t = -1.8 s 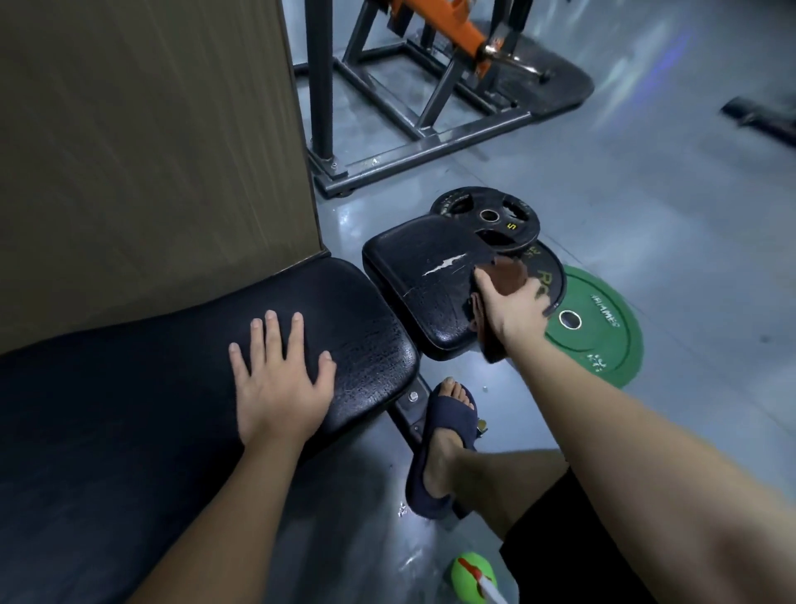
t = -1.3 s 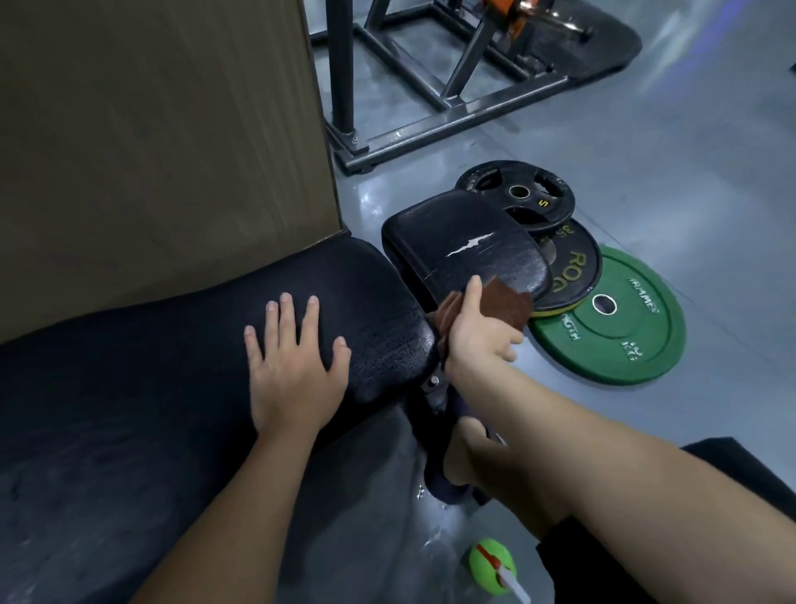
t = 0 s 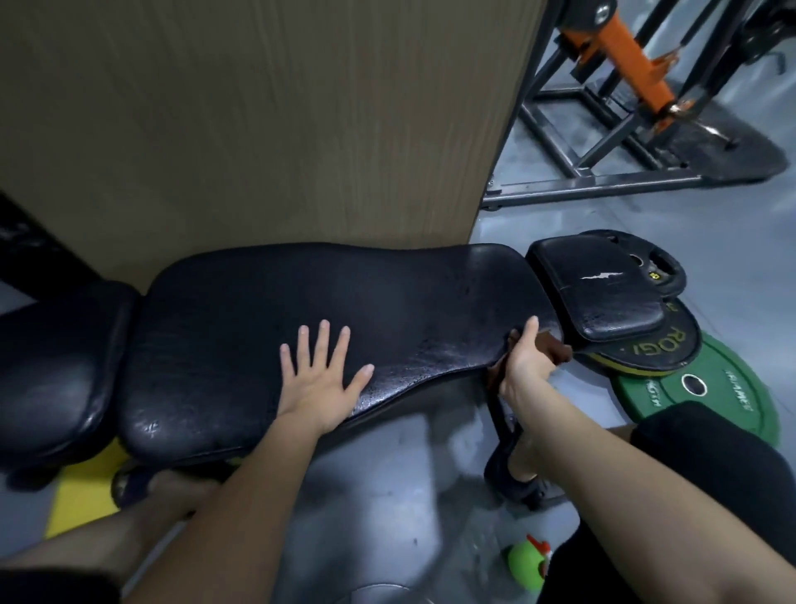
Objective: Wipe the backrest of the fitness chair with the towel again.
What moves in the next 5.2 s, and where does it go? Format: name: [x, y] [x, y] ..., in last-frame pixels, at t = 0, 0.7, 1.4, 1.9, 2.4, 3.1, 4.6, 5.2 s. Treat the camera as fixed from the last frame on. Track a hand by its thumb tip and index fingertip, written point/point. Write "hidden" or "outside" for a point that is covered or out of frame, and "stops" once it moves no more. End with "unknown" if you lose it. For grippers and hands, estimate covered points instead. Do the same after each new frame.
brown towel: [529, 351] [499, 366] [310, 437] [271, 438] [268, 433] [221, 437] [58, 453] [62, 444]
left hand: [367, 364]/[342, 324] [361, 362]/[342, 325] [249, 415]/[246, 388] [266, 443]/[295, 498] [257, 397]/[250, 453] [213, 398]/[212, 456] [1, 416]/[39, 453] [2, 400]/[8, 467]
right hand: [533, 315]/[528, 355] [505, 324]/[513, 362] [303, 390]/[326, 434] [294, 380]/[278, 433] [317, 405]/[339, 364] [302, 411]/[326, 350] [120, 414]/[131, 363] [118, 414]/[134, 363]

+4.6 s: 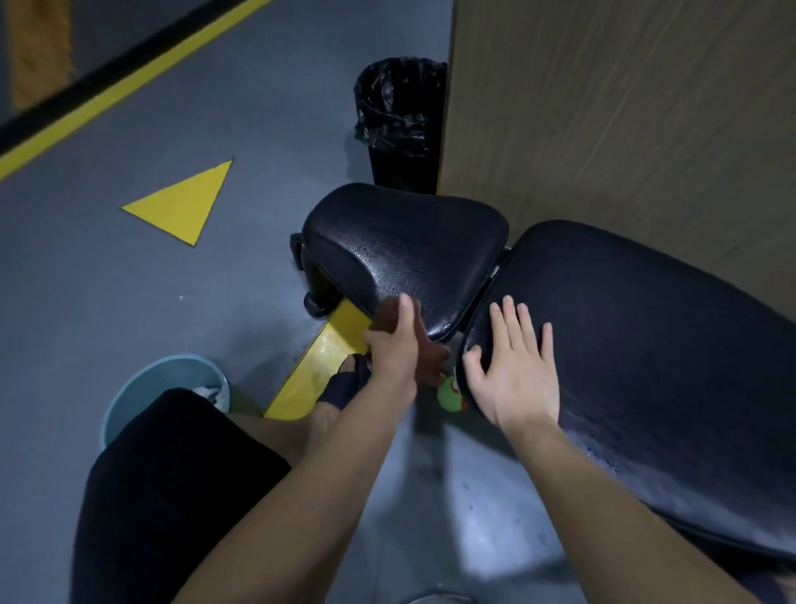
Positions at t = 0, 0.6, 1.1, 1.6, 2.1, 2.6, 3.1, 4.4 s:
brown towel: [410, 339] [410, 331] [343, 276] [386, 316] [323, 254] [348, 203] [351, 196] [526, 226]
left hand: [409, 290]/[388, 324] [419, 279]/[360, 316] [350, 232]/[329, 270] [388, 285]/[340, 306] [331, 204]/[299, 232] [386, 179]/[347, 182] [384, 172]/[350, 185] [581, 200]/[554, 211]
right hand: [480, 348]/[500, 304] [480, 348]/[501, 306] [479, 349]/[501, 308] [477, 347]/[498, 307] [431, 299]/[448, 262] [442, 298]/[451, 265] [442, 297]/[453, 265] [638, 348]/[650, 318]

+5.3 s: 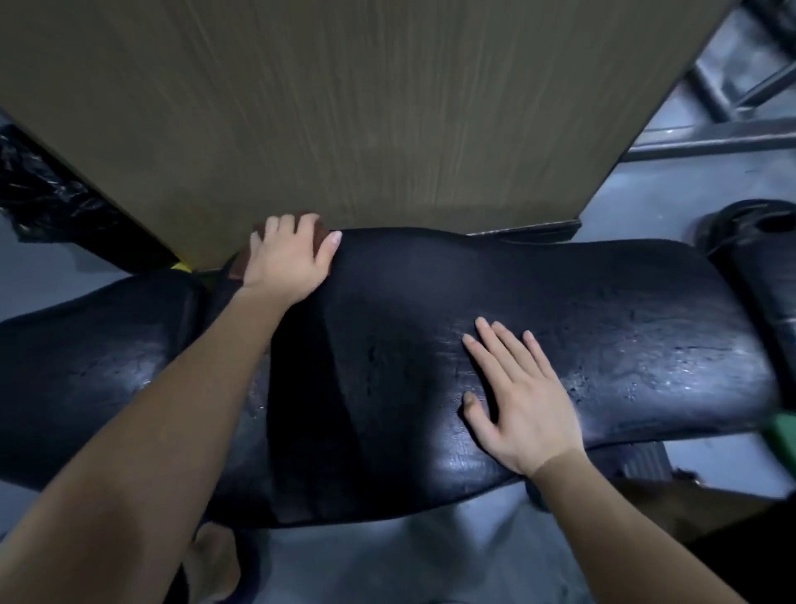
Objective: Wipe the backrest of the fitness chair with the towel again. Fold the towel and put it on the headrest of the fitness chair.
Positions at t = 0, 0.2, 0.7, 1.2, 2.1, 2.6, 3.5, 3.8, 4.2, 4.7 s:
brown towel: [280, 247] [390, 240] [348, 248] [455, 238] [479, 255] [674, 249] [615, 247] [688, 250] [571, 266] [479, 410]
left hand: [333, 235]/[307, 224] [450, 239]/[425, 224] [404, 245]/[379, 223] [517, 221]/[484, 227] [535, 254]/[507, 235] [752, 259]/[703, 249] [689, 234]/[643, 233] [765, 244]/[719, 240] [627, 270]/[596, 237] [499, 400]/[470, 351]
right hand: [471, 392]/[473, 336] [475, 391]/[475, 336] [585, 362]/[579, 323] [627, 361]/[624, 315] [692, 379]/[677, 323] [694, 381]/[681, 320] [698, 380]/[686, 321] [697, 383]/[683, 319] [697, 378]/[680, 322] [610, 385]/[603, 361]

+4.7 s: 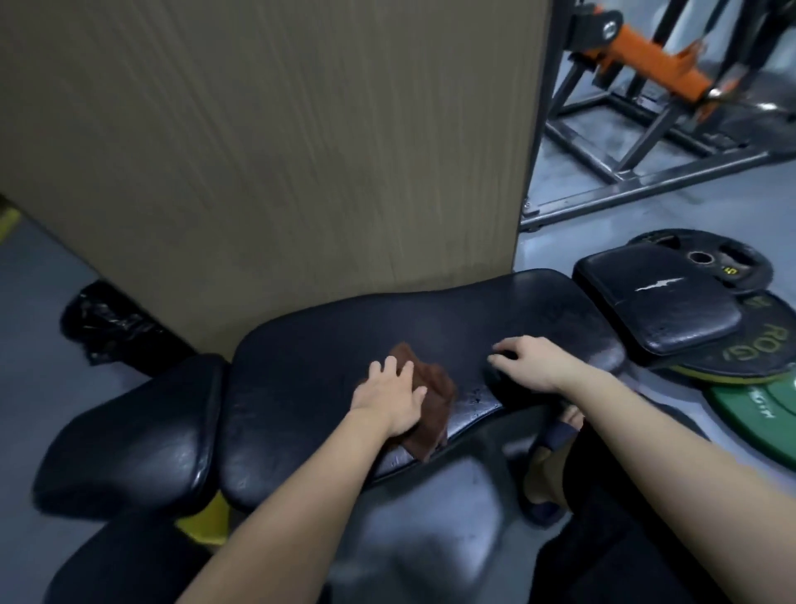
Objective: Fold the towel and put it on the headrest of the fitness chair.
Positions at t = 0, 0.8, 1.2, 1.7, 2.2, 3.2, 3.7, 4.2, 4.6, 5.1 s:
brown towel: [417, 399] [404, 410] [372, 430] [354, 484] [342, 445] [352, 416] [360, 423] [267, 451] [82, 492] [79, 476]
left hand: [424, 384]/[406, 361] [347, 371]/[365, 386] [355, 391]/[378, 412] [339, 453]/[361, 429] [317, 423]/[318, 416] [342, 432]/[340, 391] [351, 434]/[331, 405] [242, 450]/[245, 434] [53, 495]/[46, 496] [63, 511]/[15, 528]
right hand: [490, 358]/[493, 349] [401, 376]/[419, 382] [387, 412]/[361, 419] [385, 429]/[370, 364] [367, 398]/[374, 396] [370, 426]/[362, 371] [368, 432]/[388, 383] [280, 454]/[295, 432] [81, 482]/[111, 442] [144, 464]/[147, 417]

